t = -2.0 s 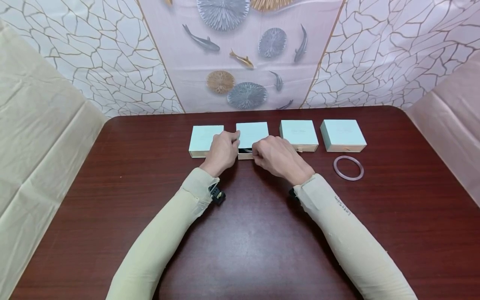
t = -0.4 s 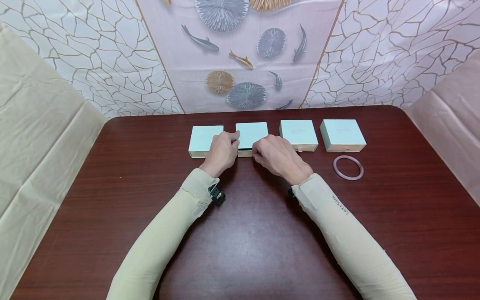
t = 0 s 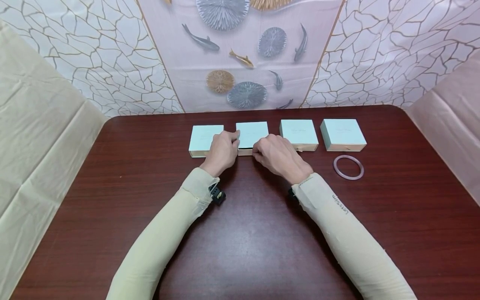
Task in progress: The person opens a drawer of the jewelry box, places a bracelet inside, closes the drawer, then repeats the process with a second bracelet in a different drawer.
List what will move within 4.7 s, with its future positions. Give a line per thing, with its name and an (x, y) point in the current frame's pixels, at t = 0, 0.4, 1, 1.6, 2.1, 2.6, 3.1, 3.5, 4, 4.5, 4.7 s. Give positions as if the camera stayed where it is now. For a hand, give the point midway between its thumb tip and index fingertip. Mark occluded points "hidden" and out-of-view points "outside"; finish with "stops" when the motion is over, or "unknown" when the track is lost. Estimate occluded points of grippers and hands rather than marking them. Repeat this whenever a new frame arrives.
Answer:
left hand: (245, 134) (245, 134) (245, 134) (245, 135) (245, 135) (245, 134) (244, 134) (245, 135) (240, 143) (243, 142) (245, 138)

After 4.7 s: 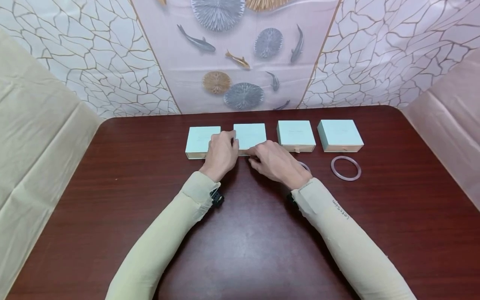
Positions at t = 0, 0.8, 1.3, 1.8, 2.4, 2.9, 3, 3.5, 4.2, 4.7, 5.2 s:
left hand: (242, 139) (256, 132) (267, 133) (278, 131) (289, 128) (290, 130) (289, 130) (289, 132) (288, 142) (292, 138) (291, 138)
right hand: (258, 162) (266, 160) (275, 159) (286, 156) (297, 154) (302, 155) (302, 154) (303, 154) (306, 154) stops

